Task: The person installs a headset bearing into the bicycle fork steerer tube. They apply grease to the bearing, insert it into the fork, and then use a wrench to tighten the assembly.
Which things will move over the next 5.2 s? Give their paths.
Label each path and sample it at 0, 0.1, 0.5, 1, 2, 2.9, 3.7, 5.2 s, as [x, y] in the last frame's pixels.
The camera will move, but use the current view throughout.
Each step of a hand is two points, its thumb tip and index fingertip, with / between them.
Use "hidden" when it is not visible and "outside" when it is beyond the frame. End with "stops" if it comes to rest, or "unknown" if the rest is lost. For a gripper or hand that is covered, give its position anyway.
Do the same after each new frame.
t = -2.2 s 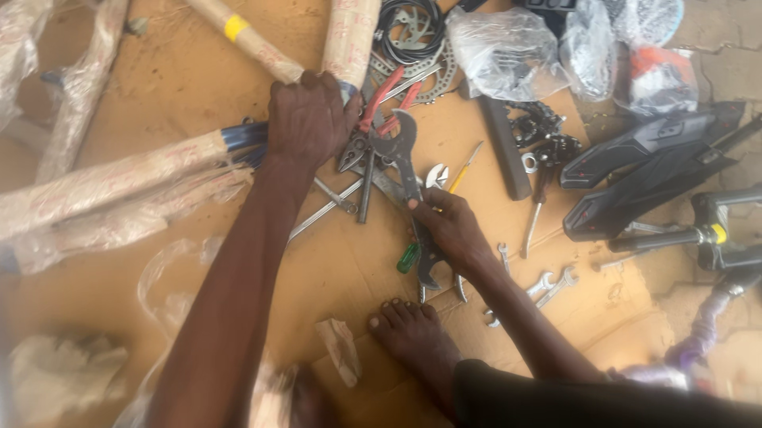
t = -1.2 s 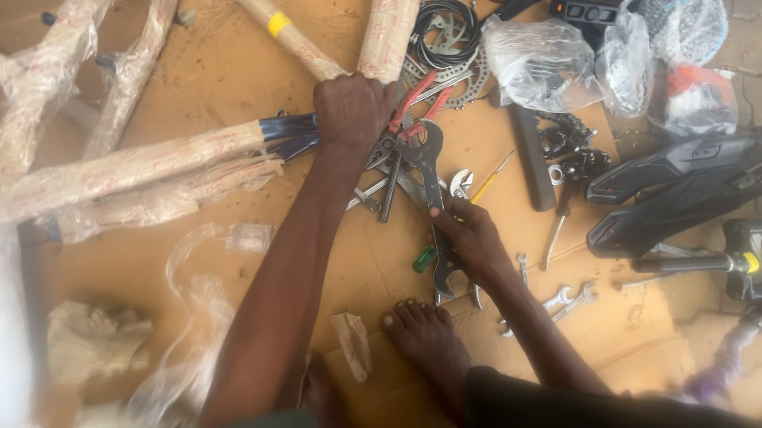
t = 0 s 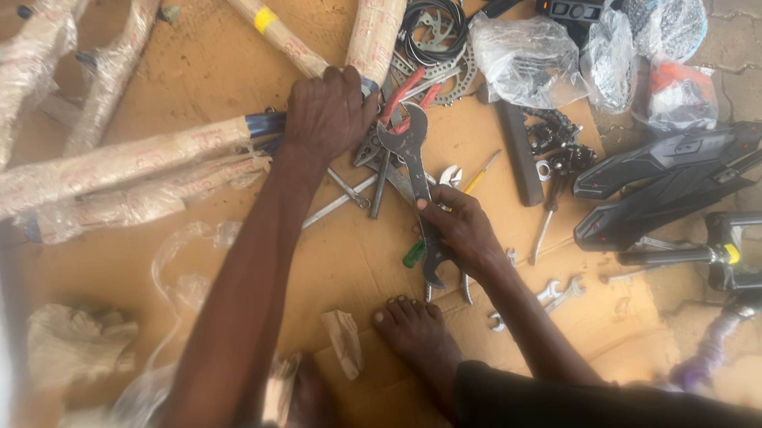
large dark double-ended wrench: [421, 196] [422, 195] [432, 199] [363, 195] [353, 22] [389, 72] [425, 199] [463, 46]
paper-wrapped blue bicycle frame: [246, 130] [246, 129] [234, 138] [235, 141] [252, 151] [258, 157] [250, 142] [254, 142]
round silver socket fitting: hidden hidden [362, 97] [369, 100] [383, 106] [402, 115] [376, 103] [381, 103]
left hand: [376, 93]/[345, 91] [382, 95]/[345, 100] [349, 139]/[321, 104] [351, 121]/[340, 106] [358, 129]/[349, 101] [368, 134]/[352, 116] [368, 124]/[362, 105] [373, 130]/[353, 104]
right hand: [420, 202]/[419, 209] [422, 204]/[418, 207] [423, 190]/[416, 186] [371, 172]/[366, 177] [410, 319]/[403, 303] [432, 346]/[424, 335] [408, 161]/[405, 162] [414, 241]/[409, 222]

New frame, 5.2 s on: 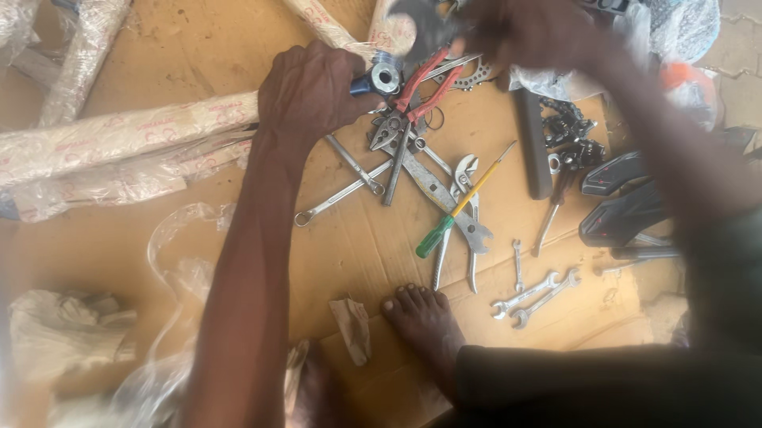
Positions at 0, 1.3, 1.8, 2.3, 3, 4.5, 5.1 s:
large dark double-ended wrench: [476, 24] hidden [433, 163] [397, 45] [473, 79] [307, 22] [434, 158]
paper-wrapped blue bicycle frame: [245, 111] [253, 115] [244, 112] [256, 131] [242, 110] [256, 126] [244, 110]
round silver socket fitting: [385, 77] [385, 77] [382, 79] [393, 94] [385, 80] stops
left hand: [375, 106]/[354, 77] [383, 109]/[355, 81] [374, 105]/[346, 86] [388, 120]/[351, 105] [373, 105]/[340, 81] [389, 120]/[352, 99] [370, 106]/[338, 85]
right hand: [410, 224]/[406, 204] [403, 302]/[395, 287] [426, 144]/[419, 156] [409, 329]/[402, 318] [402, 261]/[397, 244] [414, 325]/[407, 314] [419, 135]/[419, 146]

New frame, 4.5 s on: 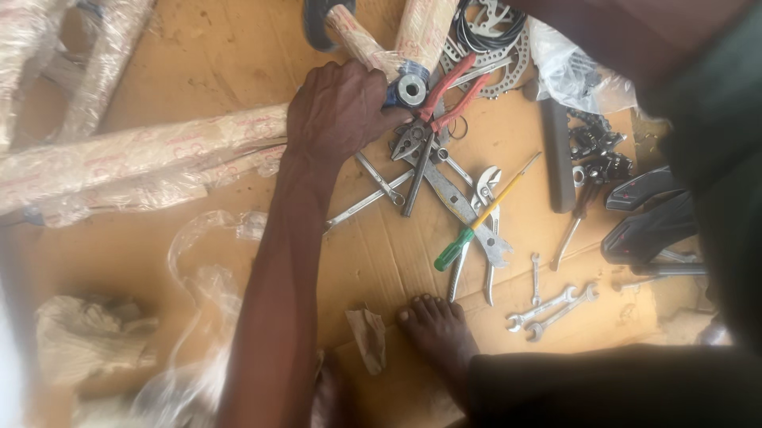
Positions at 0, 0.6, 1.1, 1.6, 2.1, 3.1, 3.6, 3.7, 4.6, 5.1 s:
large dark double-ended wrench: [324, 14] [450, 161] [460, 169] [369, 57] [447, 2] [401, 53] [472, 72] [492, 78] [409, 172] [422, 188]
paper-wrapped blue bicycle frame: [272, 124] [260, 107] [275, 129] [273, 129] [261, 110] [265, 131] [260, 114] [258, 110] [249, 109] [255, 127]
round silver socket fitting: [412, 89] [402, 80] [412, 94] [410, 94] [400, 81] [402, 95] [398, 83] [398, 83] [390, 79] [398, 90]
left hand: [407, 121]/[370, 98] [387, 105]/[355, 83] [400, 117]/[369, 100] [405, 121]/[369, 100] [391, 108]/[357, 83] [397, 123]/[359, 105] [389, 110]/[356, 84] [386, 109]/[352, 83] [380, 108]/[349, 83] [382, 127]/[345, 109]
right hand: [421, 324]/[415, 312] [436, 137]/[436, 148] [435, 150]/[434, 160] [419, 326]/[411, 313] [407, 304]/[398, 287] [408, 327]/[403, 315] [402, 307]/[396, 293] [410, 240]/[408, 231] [399, 119]/[394, 136] [403, 117]/[403, 149]

